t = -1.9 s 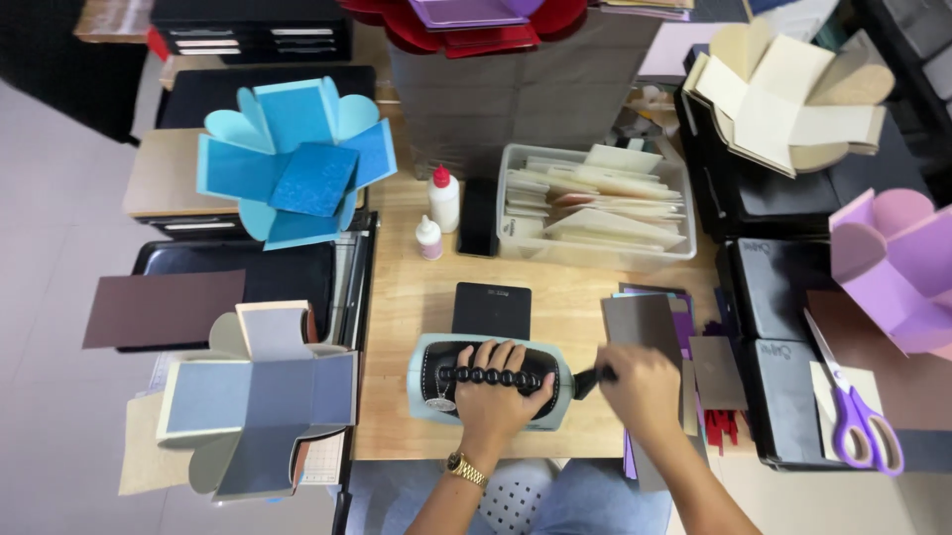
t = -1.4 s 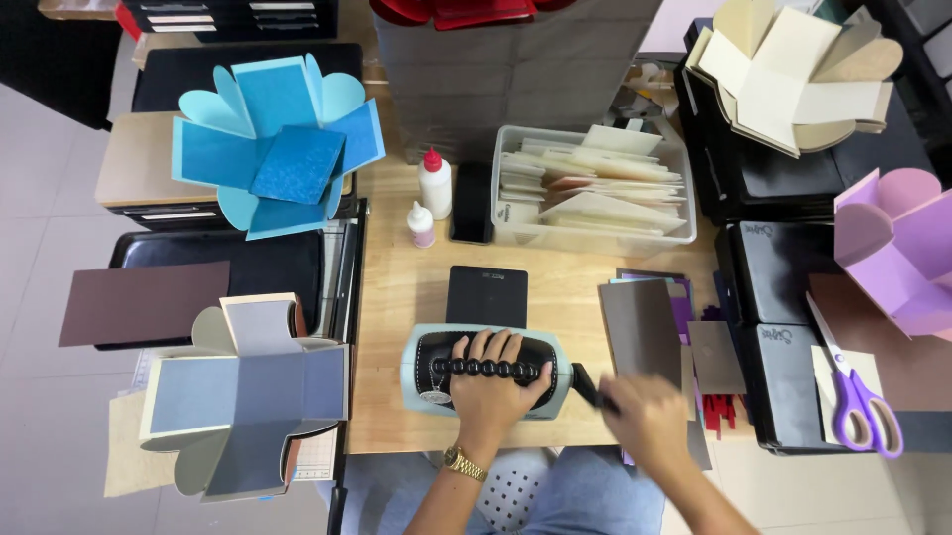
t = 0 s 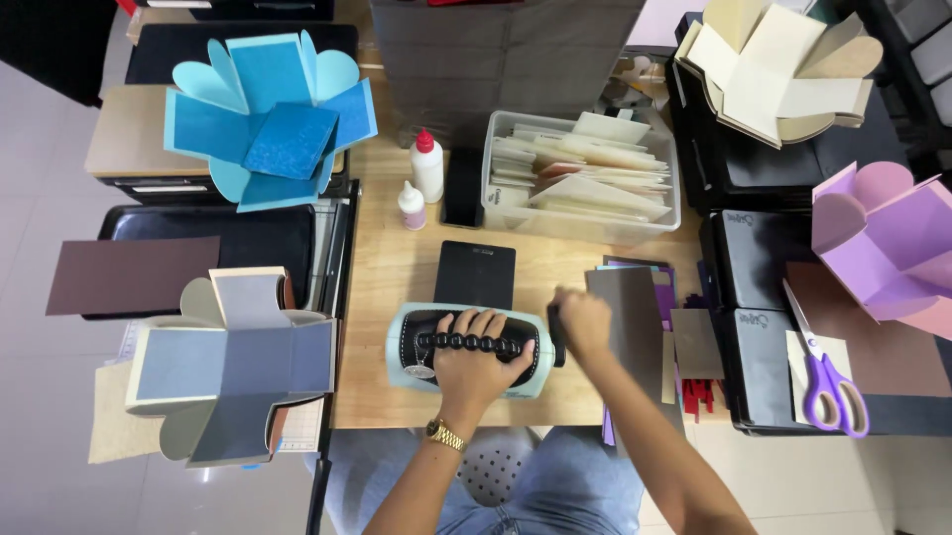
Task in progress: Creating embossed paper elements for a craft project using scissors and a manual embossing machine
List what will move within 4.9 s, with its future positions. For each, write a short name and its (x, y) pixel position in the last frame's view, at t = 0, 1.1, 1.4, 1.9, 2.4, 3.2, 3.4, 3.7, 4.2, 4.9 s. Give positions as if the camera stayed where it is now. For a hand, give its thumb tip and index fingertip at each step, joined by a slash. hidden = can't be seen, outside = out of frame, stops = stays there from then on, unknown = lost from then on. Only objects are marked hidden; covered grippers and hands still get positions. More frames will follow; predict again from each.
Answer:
mint and black embossing machine: (470, 352) (470, 350) (468, 353) (465, 348) (473, 350) (460, 384) (465, 379) (469, 360) (437, 280) (439, 280)
black embossing plate: (476, 278) (470, 275) (470, 275) (470, 275) (470, 275) (509, 265) (616, 254) (652, 335) (551, 397) (540, 386)
left hand: (532, 341)/(504, 318) (531, 340)/(499, 317) (529, 341)/(497, 318) (528, 340)/(497, 315) (529, 337)/(499, 315) (524, 414)/(500, 368) (524, 390)/(502, 355) (526, 346)/(504, 326) (494, 254)/(466, 244) (554, 454)/(525, 375)
right hand: (568, 316)/(563, 321) (595, 380)/(588, 357) (583, 317)/(581, 282) (636, 320)/(625, 302) (554, 331)/(559, 338) (529, 289)/(528, 275) (626, 288)/(630, 266) (665, 360)/(666, 343) (568, 414)/(570, 399) (544, 409)/(543, 396)

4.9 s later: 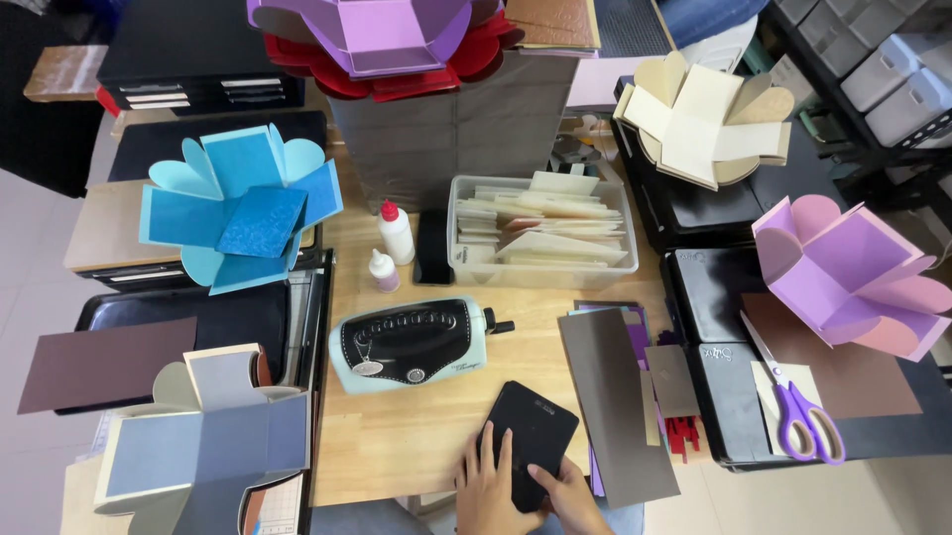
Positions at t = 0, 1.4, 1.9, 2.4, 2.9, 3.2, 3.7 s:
black embossing plate: (524, 443) (480, 419) (498, 419) (500, 410) stops
translucent embossing folder: hidden (553, 431) (602, 416) (487, 471) (474, 484) (466, 464) (455, 473)
embossed cream paper piece: hidden (554, 431) (602, 416) (486, 471) (473, 484) (465, 466) (454, 476)
left hand: (544, 515)/(507, 432) (498, 483)/(472, 415) (492, 489)/(488, 427) (425, 437)/(465, 415) (426, 445)/(453, 415) (420, 447)/(443, 414) (415, 473)/(405, 450)
right hand: (531, 466)/(529, 452) (573, 455)/(583, 435) (617, 451)/(629, 429) (521, 488)/(518, 454) (509, 491)/(511, 444) (508, 488)/(504, 450) (500, 498)/(490, 472)

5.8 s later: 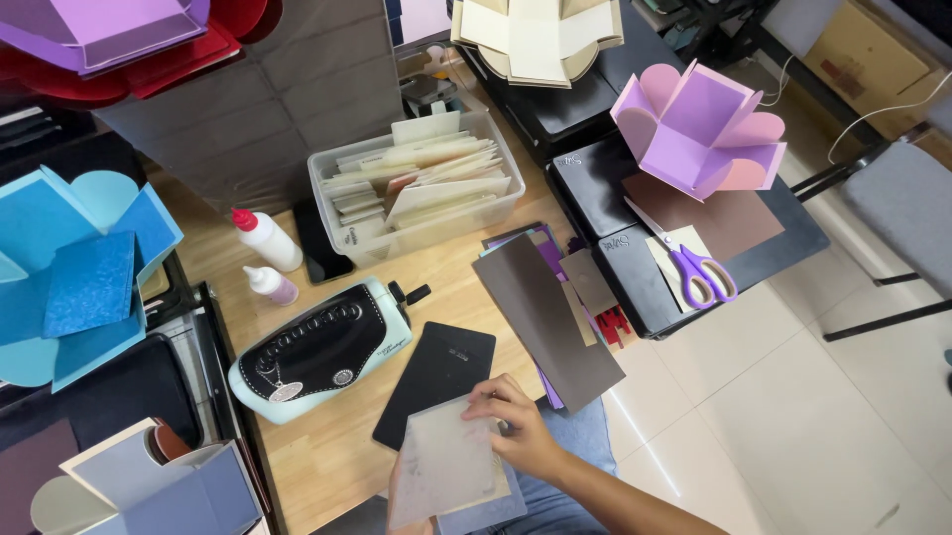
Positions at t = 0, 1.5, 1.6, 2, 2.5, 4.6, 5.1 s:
translucent embossing folder: (451, 465) hidden (511, 373) (453, 481) (463, 470) hidden hidden
embossed cream paper piece: (446, 464) outside outside stops
left hand: (414, 500)/(430, 483) outside outside (415, 506)/(392, 462) (448, 478)/(447, 458) outside/(370, 533) outside/(369, 529)

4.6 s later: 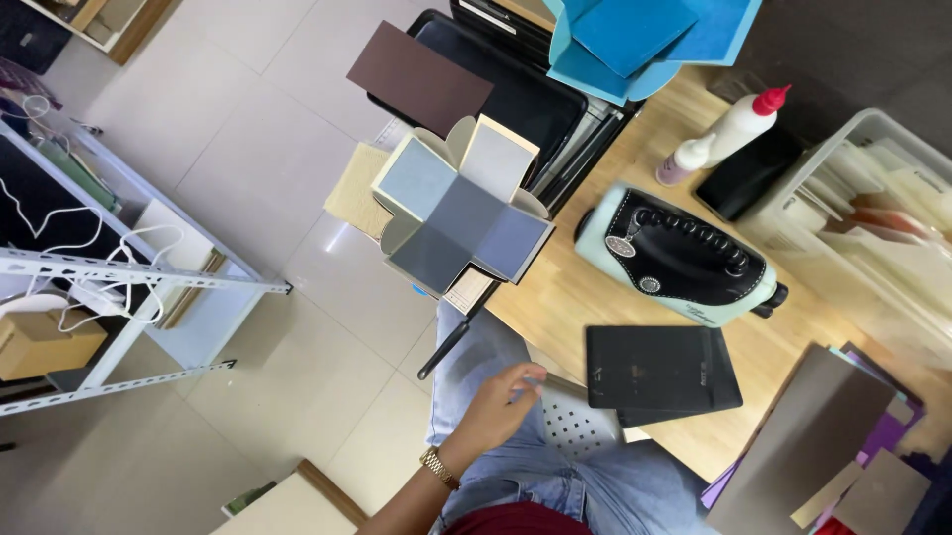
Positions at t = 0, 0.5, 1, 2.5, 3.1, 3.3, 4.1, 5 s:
stack of colored cardstock: (800, 443) (800, 443) (800, 443) (800, 443) (800, 443) (800, 443) (829, 465) (837, 475)
left hand: (539, 389)/(548, 375) (540, 385)/(550, 372) (534, 381)/(547, 371) (380, 240)/(383, 232) (418, 252)/(367, 225) (442, 318)/(428, 294) (762, 474)/(764, 430) (764, 471)/(773, 428)

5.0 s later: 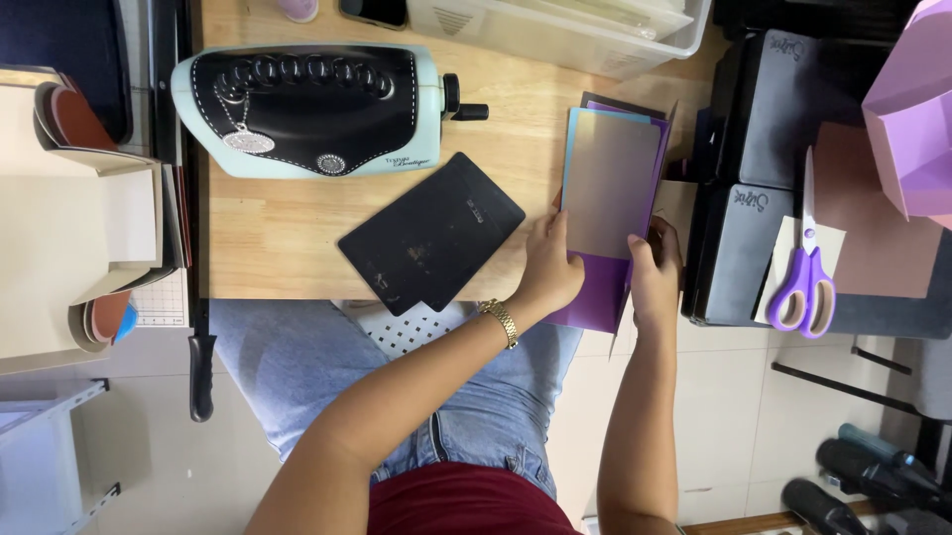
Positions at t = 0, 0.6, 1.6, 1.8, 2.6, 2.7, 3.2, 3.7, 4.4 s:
stack of colored cardstock: (617, 223) (616, 214) (582, 236) stops
gold patterned paper sheet: (610, 181) (615, 180) (500, 229) (542, 246) (503, 257) (477, 250) (440, 240) (419, 203) (470, 256)
second gold patterned paper sheet: hidden hidden (326, 230) (363, 252) (287, 278) stops
purple-handled scissors: (805, 265) (805, 265) (805, 265) (805, 265) (805, 265) (805, 265) (829, 252) (487, 418) (501, 395)
left hand: (572, 256)/(565, 210) (594, 231)/(588, 205) (420, 305)/(398, 281) (418, 326)/(400, 295) (446, 298)/(436, 268) (426, 291)/(416, 260) (378, 279)/(382, 259) (361, 270)/(362, 251) (400, 298)/(398, 278)
right hand: (632, 235)/(647, 214) (633, 230)/(646, 212) (571, 251)/(552, 226) (580, 268)/(587, 259) (658, 331)/(661, 308) (779, 314)/(788, 321) (816, 297)/(826, 299) (478, 470)/(479, 452) (487, 438)/(484, 428)

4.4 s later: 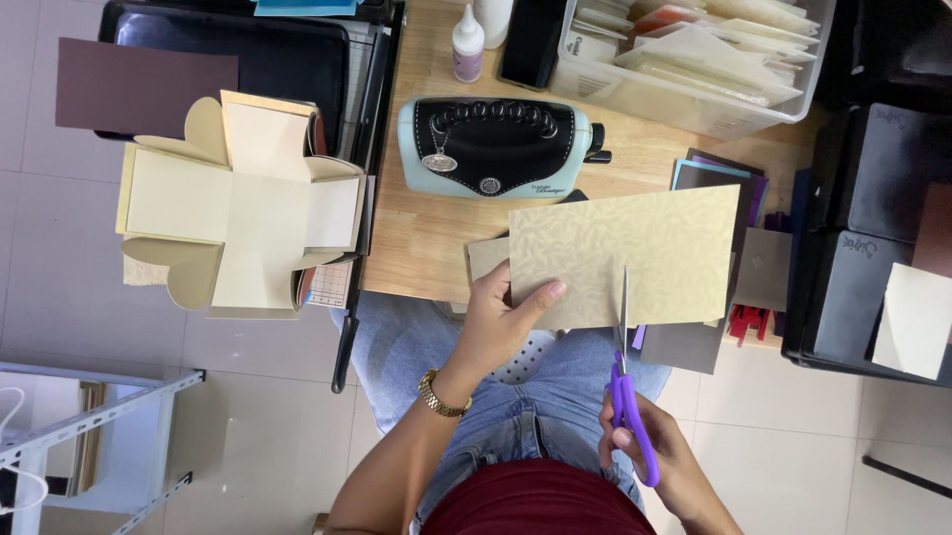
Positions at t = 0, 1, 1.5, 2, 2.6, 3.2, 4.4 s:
gold patterned paper sheet: (622, 259) (619, 256) (601, 282) (562, 292) (523, 285) (582, 294) (587, 289)
second gold patterned paper sheet: (488, 260) (488, 260) (488, 260) (488, 260) (488, 260) (488, 260) (524, 272)
gold paper offcut: hidden hidden hidden (605, 292) (591, 293) hidden (565, 331)
purple-handled scissors: (626, 389) (623, 383) (605, 365) (580, 346) (578, 343) (613, 283) (642, 286)
left hand: (559, 288)/(554, 274) (559, 286)/(554, 271) (551, 300)/(529, 304) (533, 310)/(525, 305) (519, 295)/(510, 292) (567, 332)/(549, 297) (536, 312)/(551, 271)
right hand: (610, 428)/(601, 424) (605, 417)/(605, 428) (592, 393)/(589, 416) (572, 363)/(567, 387) (570, 368)/(573, 386) (600, 310)/(621, 303) (601, 308)/(620, 302)

